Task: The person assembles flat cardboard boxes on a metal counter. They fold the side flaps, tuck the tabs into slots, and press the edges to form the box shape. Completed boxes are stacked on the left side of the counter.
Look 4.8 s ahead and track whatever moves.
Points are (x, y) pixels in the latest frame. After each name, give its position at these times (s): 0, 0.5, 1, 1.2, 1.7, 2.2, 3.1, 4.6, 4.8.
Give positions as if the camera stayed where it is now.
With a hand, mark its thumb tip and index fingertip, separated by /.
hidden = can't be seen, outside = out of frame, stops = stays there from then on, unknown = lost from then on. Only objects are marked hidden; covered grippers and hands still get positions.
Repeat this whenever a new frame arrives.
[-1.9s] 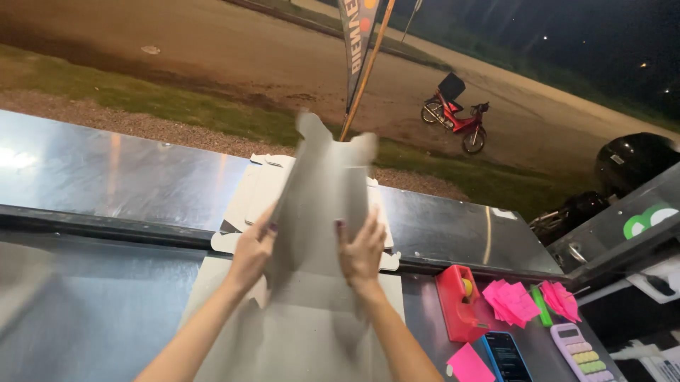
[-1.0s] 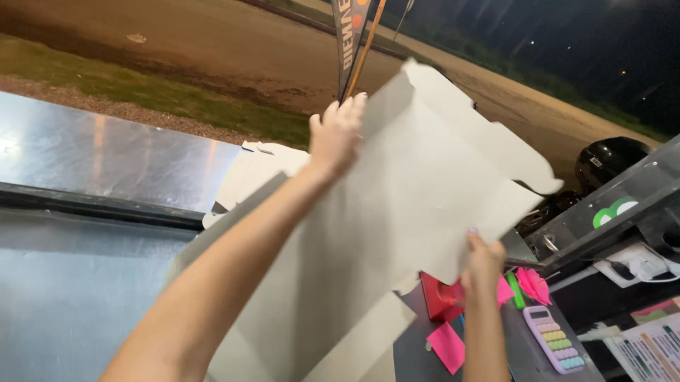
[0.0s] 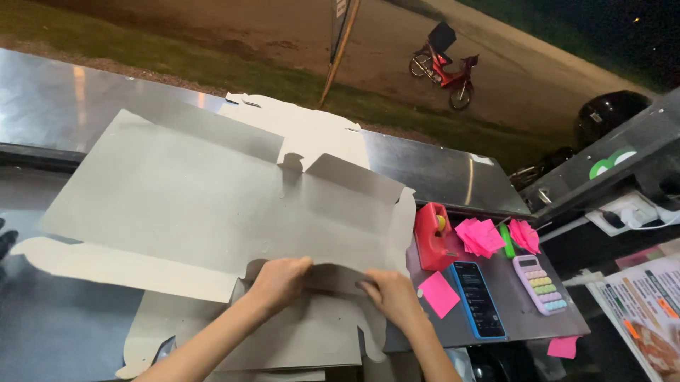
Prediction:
white cardboard box: (260, 218) (250, 211) (255, 213) (251, 214) (285, 242) (399, 188) (379, 300) (366, 316) (379, 323)
left hand: (289, 279)/(295, 276) (311, 263)/(308, 256) (298, 261)/(314, 246) (288, 279)/(314, 253) (361, 302)/(369, 291) (300, 205)/(270, 136) (243, 289)/(256, 205) (249, 275)/(239, 246) (222, 279)/(233, 242)
right hand: (362, 285)/(375, 290) (301, 306)/(305, 277) (374, 305)/(381, 283) (386, 309)/(381, 303) (384, 261)/(385, 263) (524, 123)/(500, 105) (258, 257)/(291, 220) (266, 262)/(274, 222) (272, 260)/(279, 214)

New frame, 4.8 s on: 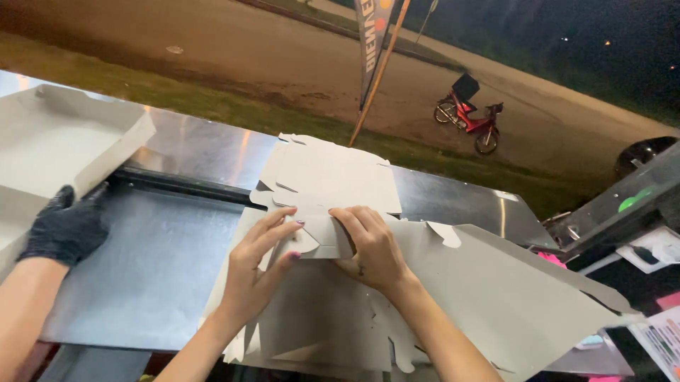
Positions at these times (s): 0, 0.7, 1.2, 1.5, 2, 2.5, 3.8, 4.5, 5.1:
white cardboard box: (409, 297) (401, 175) (592, 210) (459, 174) (315, 251) (328, 241) (339, 247) (343, 237) (342, 218)
left hand: (296, 250)/(302, 227) (321, 193)/(311, 129) (582, 8)/outside (551, 49)/outside (449, 247)/(474, 242) (451, 233)/(474, 222) (487, 274)/(469, 231) (489, 256)/(493, 249) (462, 232)/(463, 228)
right hand: (325, 248)/(332, 213) (491, 63)/(507, 64) unknown

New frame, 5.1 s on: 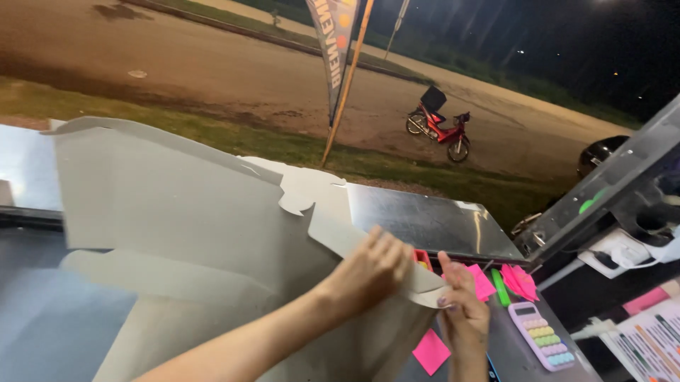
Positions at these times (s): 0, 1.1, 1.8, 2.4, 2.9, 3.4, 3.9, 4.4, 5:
white cardboard box: (260, 255) (258, 280) (245, 297) (249, 308) (275, 292) (249, 292) (228, 228) (256, 291) (251, 294)
left hand: (398, 260)/(400, 256) (206, 212)/(227, 183) (218, 207)/(222, 192) (232, 201)/(228, 194) (126, 237)/(16, 176) (155, 227)/(154, 185) (209, 76)/(237, 54) (274, 222)/(297, 206) (293, 220)/(297, 225)
right hand: (451, 303)/(441, 306) (309, 216)/(290, 196) (300, 249)/(279, 224) (291, 273)/(277, 221) (330, 234)/(314, 207) (295, 227)/(308, 179) (324, 64)/(329, 101) (377, 236)/(367, 217) (349, 266)/(335, 245)

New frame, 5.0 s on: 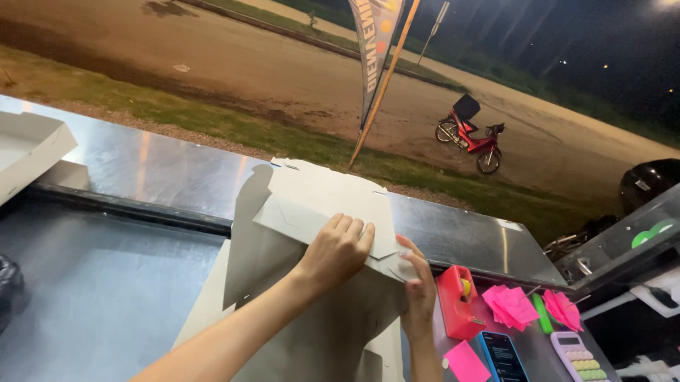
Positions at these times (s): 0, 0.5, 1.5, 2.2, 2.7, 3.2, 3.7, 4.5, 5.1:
white cardboard box: (319, 297) (316, 294) (299, 320) (293, 319) (297, 317) (350, 286) (337, 307) (309, 325) (310, 325)
left hand: (359, 230)/(362, 236) (362, 231)/(365, 232) (287, 271)/(293, 218) (278, 268)/(279, 251) (293, 257)/(276, 227) (287, 267)/(267, 209) (284, 244)/(289, 249) (289, 245)/(308, 246) (293, 253)/(310, 248)
right hand: (418, 282)/(400, 259) (417, 273)/(404, 241) (323, 264)/(320, 221) (310, 252)/(311, 234) (314, 267)/(310, 234) (452, 206)/(453, 193) (428, 293)/(441, 281) (348, 257)/(343, 220) (351, 241)/(351, 229)

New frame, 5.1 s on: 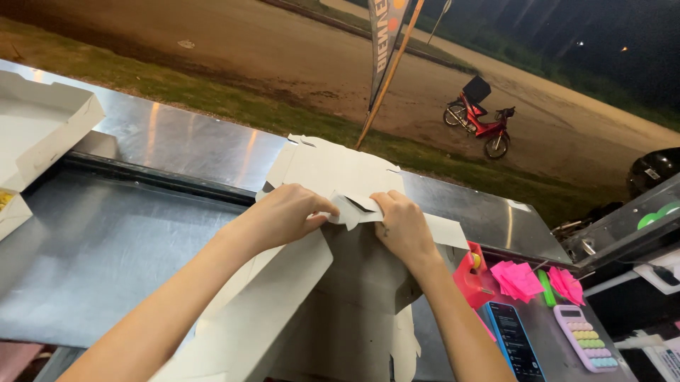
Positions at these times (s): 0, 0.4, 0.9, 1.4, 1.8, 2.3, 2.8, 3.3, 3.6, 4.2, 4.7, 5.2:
white cardboard box: (335, 286) (341, 290) (372, 240) (336, 264) (343, 247) (318, 292) (324, 286) (321, 289) (328, 284) (209, 143) (196, 141) (197, 144)
left hand: (321, 219)/(336, 215) (322, 216)/(333, 219) (255, 242)/(265, 202) (296, 211)/(296, 181) (289, 197)/(288, 191) (232, 266)/(237, 236) (272, 294)/(256, 281) (259, 307)/(233, 287) (269, 297)/(264, 294) (150, 134)/(150, 138) (138, 130)/(118, 138) (318, 358)/(313, 316)
right hand: (372, 212)/(371, 201) (365, 229)/(368, 205) (435, 166)/(435, 166) (388, 281)/(384, 273) (422, 244)/(418, 236) (407, 311)/(409, 282) (379, 337)/(389, 314) (377, 335)/(391, 316) (385, 316)/(387, 304) (393, 325)/(396, 307) (403, 351)/(417, 331) (319, 340)/(325, 309)

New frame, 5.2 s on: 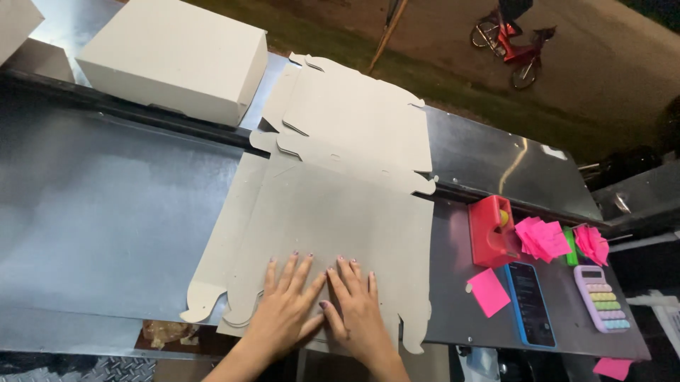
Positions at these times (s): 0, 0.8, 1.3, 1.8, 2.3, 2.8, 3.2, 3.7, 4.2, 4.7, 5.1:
flat cardboard box blank: (345, 186) (340, 201) (357, 196) (369, 176) (365, 179) (364, 178) (360, 177) (361, 178) (357, 179) stops
left hand: (325, 315)/(320, 272) (267, 280)/(256, 246) (275, 279)/(248, 238) (326, 311)/(340, 296) (328, 331)/(330, 297) (339, 262)/(329, 269) (331, 242)/(339, 225) (316, 290)/(318, 278) (267, 256)/(238, 224) (276, 247)/(255, 228) (280, 240)/(258, 220)
right hand: (326, 300)/(334, 266) (429, 297)/(440, 273) (429, 288)/(441, 264) (396, 327)/(409, 287) (391, 326)/(387, 300) (383, 275)/(387, 266) (308, 331)/(334, 284) (447, 302)/(449, 277) (426, 276)/(448, 253) (417, 274)/(440, 251) (404, 277)/(429, 250)

